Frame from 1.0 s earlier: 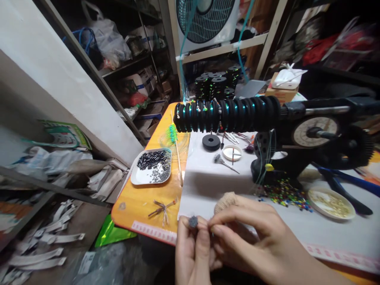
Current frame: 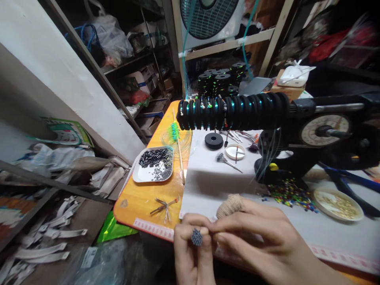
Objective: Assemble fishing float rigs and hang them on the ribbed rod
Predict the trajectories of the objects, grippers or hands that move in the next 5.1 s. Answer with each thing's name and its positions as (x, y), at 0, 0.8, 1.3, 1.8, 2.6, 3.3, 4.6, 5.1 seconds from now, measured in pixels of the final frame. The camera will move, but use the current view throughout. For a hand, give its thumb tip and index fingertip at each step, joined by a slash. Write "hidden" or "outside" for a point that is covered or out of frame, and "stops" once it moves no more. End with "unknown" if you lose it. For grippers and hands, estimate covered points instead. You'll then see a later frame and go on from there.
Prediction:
grey rubber stopper bundle: (197, 237) (171, 251) (142, 253) (120, 254) (148, 237) (188, 251) (172, 258) (129, 256)
brown stopper wire bundle with orange tip: (164, 207) (164, 207) (164, 207) (164, 207) (168, 238) (217, 247) (203, 253) (144, 241)
thin fishing line rig: (211, 232) (223, 199) (231, 177) hidden hidden hidden hidden hidden
left hand: (204, 233)/(207, 239) (195, 251)/(206, 262) unknown
right hand: (221, 232)/(213, 238) (232, 233)/(223, 239) (298, 118)/(256, 119) (235, 255)/(224, 249) (214, 247)/(205, 256) (218, 229)/(214, 243) (216, 251)/(205, 250) (227, 230)/(223, 243)

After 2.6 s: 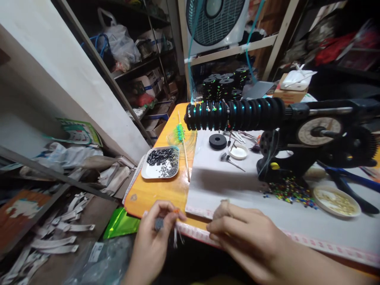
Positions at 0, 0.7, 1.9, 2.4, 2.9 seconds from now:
grey rubber stopper bundle: (159, 224) (195, 236) (181, 241) (145, 236) hidden
brown stopper wire bundle with orange tip: (177, 226) (221, 233) (208, 237) (158, 223) (172, 195)
left hand: (174, 207)/(175, 216) (229, 231)/(222, 230) (208, 228)/(208, 239) (162, 215)/(162, 224) unknown
right hand: (218, 232)/(210, 240) (222, 216)/(218, 227) (220, 235)/(211, 233) (230, 218)/(226, 227) (221, 214)/(220, 224)

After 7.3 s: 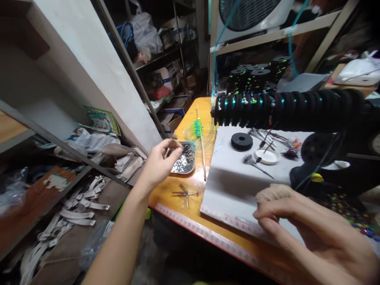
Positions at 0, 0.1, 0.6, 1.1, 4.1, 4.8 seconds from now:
grey rubber stopper bundle: (168, 152) (170, 155) (185, 177) (206, 208) hidden hidden
left hand: (186, 147)/(185, 150) (183, 155)/(183, 156) (182, 158)/(184, 159) (239, 221)/(234, 225) unknown
right hand: (261, 224)/(260, 222) (260, 226)/(257, 223) (258, 225)/(262, 237) (258, 236)/(271, 252) (288, 200)/(283, 203) outside/(229, 282)

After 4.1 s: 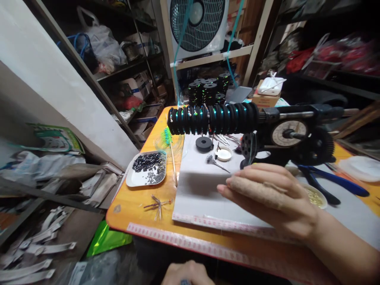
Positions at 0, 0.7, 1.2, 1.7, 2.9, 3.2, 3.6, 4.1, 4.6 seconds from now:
grey rubber stopper bundle: hidden hidden (187, 223) (191, 224) (177, 230) (145, 258) (159, 192) (159, 224) (182, 242)
brown stopper wire bundle with orange tip: (158, 206) (158, 206) (158, 206) (158, 206) (158, 206) (158, 206) (164, 215) (175, 231) (204, 237)
thin fishing line rig: hidden hidden (200, 227) (200, 230) (197, 235) hidden hidden hidden hidden
right hand: (231, 191)/(225, 195) (206, 281)/(192, 284) (205, 222)/(202, 233) (209, 224)/(203, 235) (205, 235)/(201, 240) (208, 234)/(201, 241) (209, 223)/(217, 234) (206, 224)/(203, 238) (209, 222)/(203, 232)

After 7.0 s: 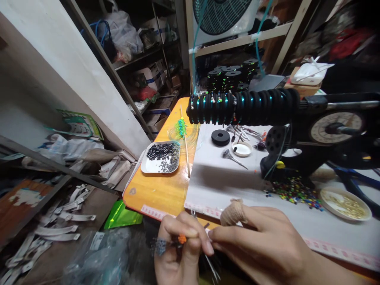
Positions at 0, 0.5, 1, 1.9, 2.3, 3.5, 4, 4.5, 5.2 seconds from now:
grey rubber stopper bundle: (161, 247) (120, 226) (158, 207) (187, 215) (184, 219) hidden hidden (189, 231) (197, 225)
brown stopper wire bundle with orange tip: (194, 246) (144, 212) (167, 195) stops
thin fishing line rig: hidden hidden hidden (213, 220) (211, 225) (213, 236) (213, 232) (212, 228) (215, 225)
left hand: (195, 238)/(194, 241) (151, 202)/(150, 208) (168, 205)/(170, 202) (200, 217)/(201, 227) (194, 218)/(198, 229) unknown
right hand: (222, 237)/(211, 242) (233, 223)/(223, 226) (225, 214)/(220, 223) (225, 220)/(219, 228) (222, 225)/(216, 233) (241, 213)/(228, 214) unknown

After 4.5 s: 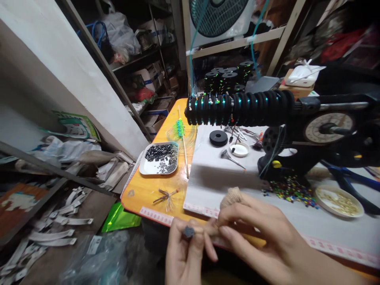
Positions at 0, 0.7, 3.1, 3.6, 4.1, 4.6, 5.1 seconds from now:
grey rubber stopper bundle: (188, 233) (197, 226) hidden hidden hidden (140, 165) (178, 212)
left hand: (198, 231)/(198, 246) (208, 227)/(210, 237) unknown
right hand: (227, 226)/(222, 239) (224, 224)/(217, 233) unknown

